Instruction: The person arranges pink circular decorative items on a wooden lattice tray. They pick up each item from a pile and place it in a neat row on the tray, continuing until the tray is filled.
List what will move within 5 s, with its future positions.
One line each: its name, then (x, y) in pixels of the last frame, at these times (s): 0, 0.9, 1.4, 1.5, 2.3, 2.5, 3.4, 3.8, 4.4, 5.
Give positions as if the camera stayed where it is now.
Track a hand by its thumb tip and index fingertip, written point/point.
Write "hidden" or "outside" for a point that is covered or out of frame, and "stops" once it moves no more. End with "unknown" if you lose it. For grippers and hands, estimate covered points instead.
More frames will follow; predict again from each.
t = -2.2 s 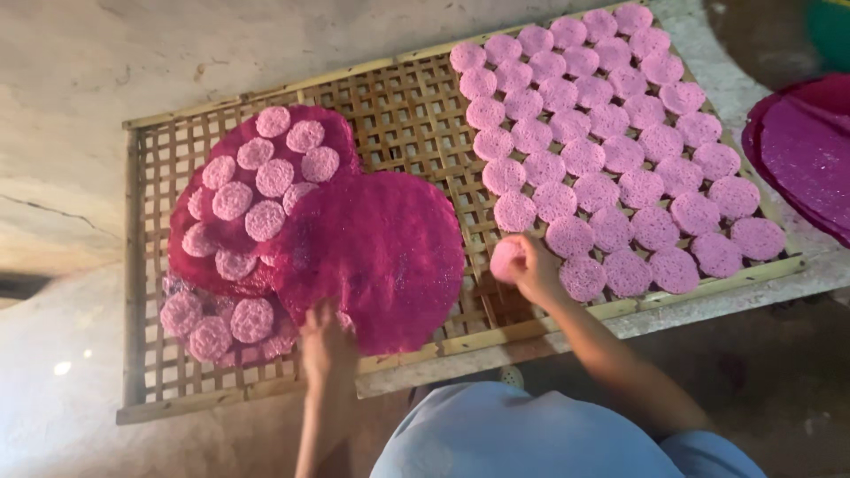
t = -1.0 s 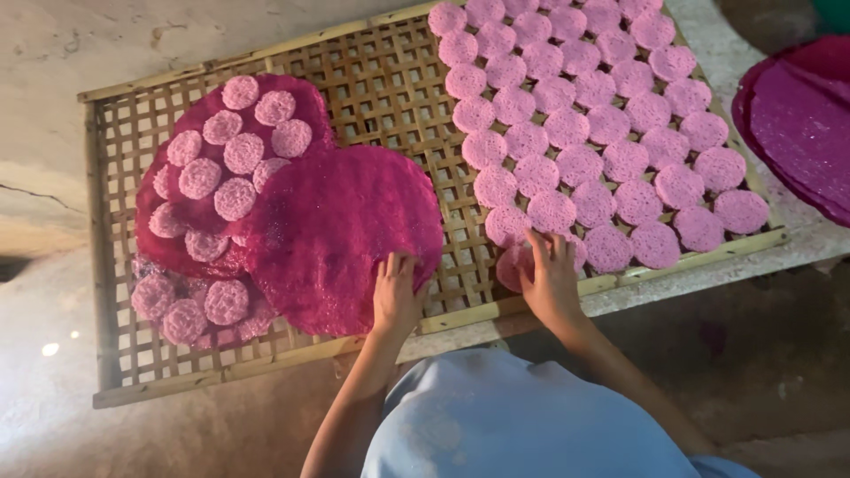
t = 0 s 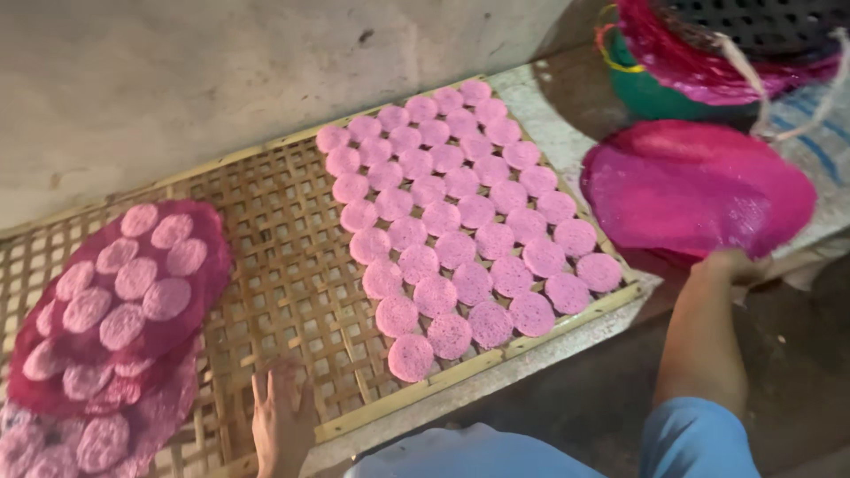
pink round cracker: (166, 297) (170, 297) (288, 162) (286, 156) (298, 154) stops
pink round cracker: (138, 219) (138, 219) (138, 219) (124, 231) (206, 186) (271, 182) (304, 182) stops
pink round cracker: (171, 231) (171, 231) (171, 231) (171, 231) (171, 231) (171, 231) (253, 224) (304, 205) (308, 212) (308, 212)
pink round cracker: (186, 258) (186, 258) (186, 258) (186, 258) (186, 258) (186, 258) (186, 258) (181, 265) (304, 252) (313, 245)
pink round cracker: (135, 278) (135, 278) (135, 278) (135, 278) (135, 278) (135, 278) (135, 278) (135, 278) (124, 282) (165, 274)
left hand: (309, 381)/(293, 362) (168, 301)/(155, 295) (110, 240)/(87, 235) (104, 234)/(82, 227) (188, 187)/(169, 173) (197, 208)/(175, 188) (207, 234)/(208, 216) (170, 263)/(161, 249) (126, 275)/(112, 264) (145, 283)/(144, 284)
right hand: (760, 235)/(766, 231) (190, 295)/(193, 289) (282, 166)/(284, 158) (281, 153)/(283, 140) (192, 183)/(194, 192) (261, 173)/(265, 175) (258, 216)/(262, 216) (297, 200)/(295, 178) (294, 250)/(301, 234) (225, 279)/(231, 269)

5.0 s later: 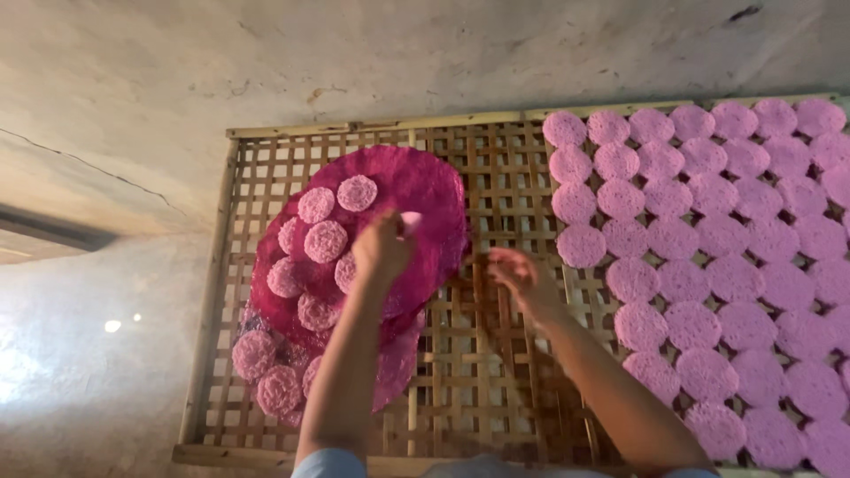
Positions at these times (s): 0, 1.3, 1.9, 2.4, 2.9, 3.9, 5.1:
pink round cracker: (408, 222) (579, 285) stops
pink round cracker: (347, 274) (550, 347) (573, 332) (584, 332) stops
pink round cracker: (325, 242) (325, 242) (325, 242) (438, 314) (590, 382) stops
pink round cracker: (316, 204) (316, 204) (316, 204) (316, 204) (316, 204) (449, 267) hidden
round magenta mesh sheet: (372, 232) (372, 232) (373, 226) (362, 244) (385, 241) (405, 329) (414, 324)
left hand: (410, 234)/(404, 233) (377, 266)/(368, 254) (302, 240)/(291, 225) (426, 335)/(422, 315) (400, 273)/(395, 263) (458, 296)/(448, 290) (348, 278)/(352, 272)
right hand: (501, 261)/(496, 248) (555, 347)/(558, 327) (565, 337)/(577, 319) (483, 354)/(470, 341) (609, 395)/(622, 377) (556, 374)/(545, 352) (394, 290)/(404, 263)

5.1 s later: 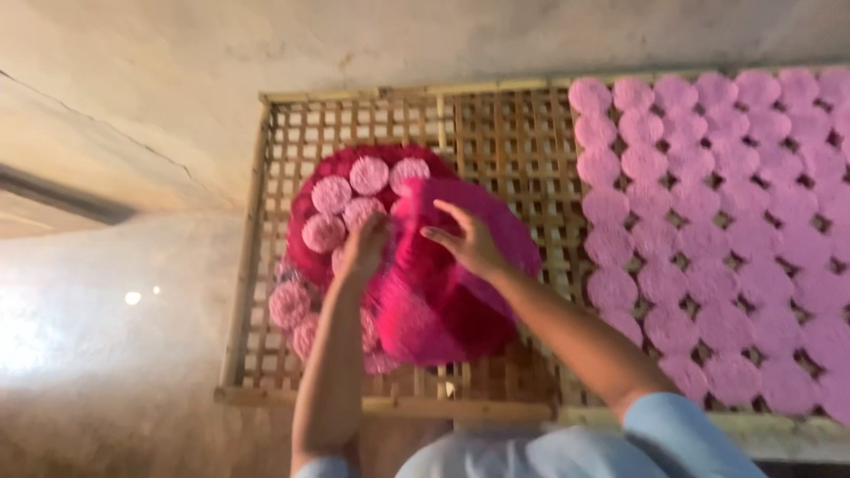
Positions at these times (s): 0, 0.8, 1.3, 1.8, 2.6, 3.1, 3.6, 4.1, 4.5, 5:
pink round cracker: (410, 175) (410, 175) (410, 175) (415, 175) (551, 122) stops
pink round cracker: (369, 174) (369, 174) (369, 174) (369, 174) (371, 177) (504, 172) (549, 157) (561, 159) stops
pink round cracker: hidden hidden (403, 203) (403, 203) (403, 203) (403, 203) (411, 209) (536, 198) (557, 186) (571, 198)
pink round cracker: (331, 194) (331, 194) (331, 194) (331, 194) (331, 194) (331, 194) (331, 194) (331, 194) (336, 188) (520, 233)
round magenta mesh sheet: (449, 272) (444, 275) (522, 243) (611, 235) (768, 222) stops
left hand: (383, 231)/(386, 226) (342, 267)/(338, 256) (438, 198)/(435, 190) (420, 170)/(407, 156) (364, 179)/(351, 163) (456, 191)/(448, 174) (407, 212)/(397, 195) (367, 199)/(349, 200) (331, 193)/(310, 184) (457, 247)/(454, 218)
right hand: (434, 234)/(442, 211) (572, 84)/(580, 64) (555, 185)/(539, 174) unknown

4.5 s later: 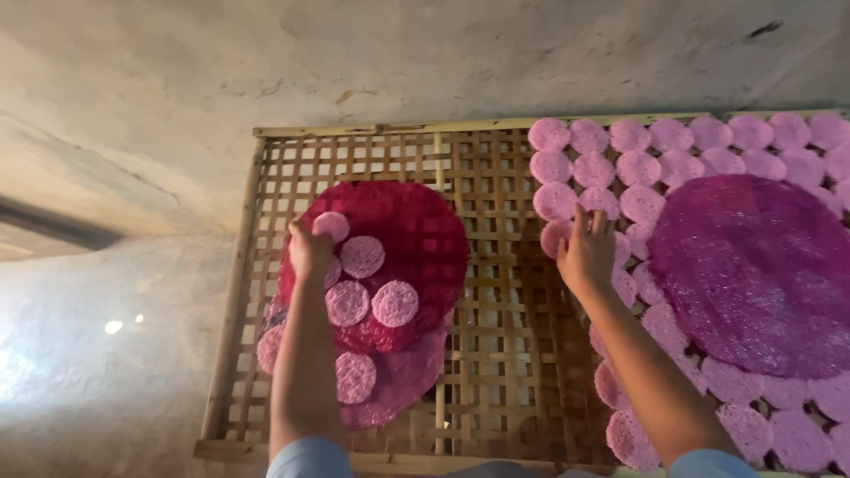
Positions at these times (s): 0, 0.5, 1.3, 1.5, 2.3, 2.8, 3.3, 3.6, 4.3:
pink round cracker: (329, 227) (518, 285) (573, 286) stops
pink round cracker: (394, 303) (394, 303) (531, 354) (565, 346) (579, 331) stops
pink round cracker: (347, 303) (347, 303) (347, 303) (346, 310) (523, 366) (577, 386) (573, 390) (573, 383) (573, 369)
pink round cracker: (361, 256) (361, 256) (361, 256) (361, 256) (361, 256) (361, 256) (372, 258) (439, 294) (586, 438)
left hand: (323, 231)/(302, 221) (454, 301)/(453, 270) (512, 369)/(507, 337) (395, 302)/(369, 286) (520, 383)/(506, 344) (543, 374)/(542, 357) (369, 260)/(347, 241) (449, 302)/(441, 299) (572, 423)/(561, 402)
right hand: (563, 241)/(575, 211) (523, 273)/(517, 264) (542, 340)/(528, 334) (570, 337)/(573, 321) (541, 371)/(527, 356) (598, 389)/(592, 360) (566, 384)/(570, 357) (551, 380)/(540, 359) (598, 440)/(600, 408)

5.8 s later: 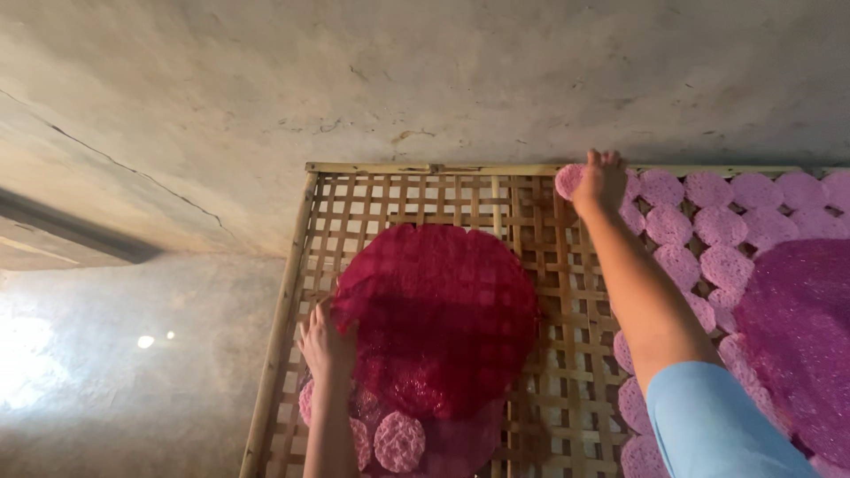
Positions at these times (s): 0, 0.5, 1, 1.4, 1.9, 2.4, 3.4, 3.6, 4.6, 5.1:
pink round cracker: hidden (441, 388) (445, 365) (535, 321) (573, 213) stops
pink round cracker: hidden (359, 335) (359, 335) (359, 335) (362, 332) (501, 285) (576, 254) stops
pink round cracker: (400, 442) (400, 442) (400, 442) (400, 442) (400, 442) (404, 447) (412, 455) (478, 440) (580, 292) (580, 292)
pink round cracker: (356, 445) (356, 445) (356, 445) (356, 445) (356, 445) (356, 445) (356, 445) (356, 445) (356, 445) (375, 475)
pink round cracker: (308, 402) (308, 402) (308, 402) (308, 402) (308, 402) (308, 402) (308, 402) (308, 402) (344, 386) (341, 400)
round dark red mesh sheet: (434, 321) (586, 268) (807, 327) (816, 334) stops
left hand: (351, 320)/(327, 297) (513, 386)/(491, 351) (439, 362)/(425, 354) (484, 362)/(477, 334) (360, 326)/(348, 316) (517, 296)/(502, 275) (416, 450)/(403, 418) (468, 441)/(454, 408) (346, 397)/(336, 365) (344, 400)/(346, 375)
right hand: (588, 169)/(591, 147) (680, 237)/(679, 236) outside (547, 315)/(536, 302) (585, 206)/(585, 193) (525, 266)/(502, 278) (474, 399)/(471, 385) (488, 424)/(467, 432) (449, 387)/(441, 374) (386, 471)/(382, 452)

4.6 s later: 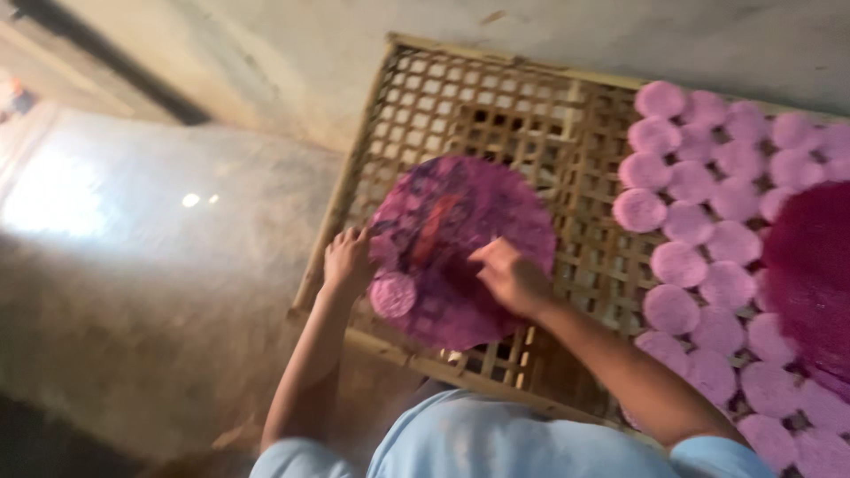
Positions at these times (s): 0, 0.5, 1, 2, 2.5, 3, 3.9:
pink round cracker: (392, 293) (396, 333) (583, 268) (612, 240) (612, 240) hidden hidden
pink round cracker: (380, 251) (380, 257) (525, 280) (592, 302) (638, 305) hidden hidden
round magenta mesh sheet: outside outside outside outside outside (804, 341) hidden
round dark red mesh sheet: (817, 281) (817, 281) (817, 281) (817, 281) outside (847, 271) outside
round translucent printed pink sheet: (461, 250) (461, 250) (461, 250) (461, 250) (448, 264) (777, 301) outside
left hand: (378, 263)/(373, 233) (381, 259)/(385, 239) (526, 271)/(527, 254) (556, 321)/(546, 282) (507, 290)/(504, 281) outside outside
right hand: (482, 268)/(477, 255) (408, 330)/(406, 314) (595, 264)/(603, 276) (591, 292)/(599, 276) (768, 316)/(803, 303) outside outside

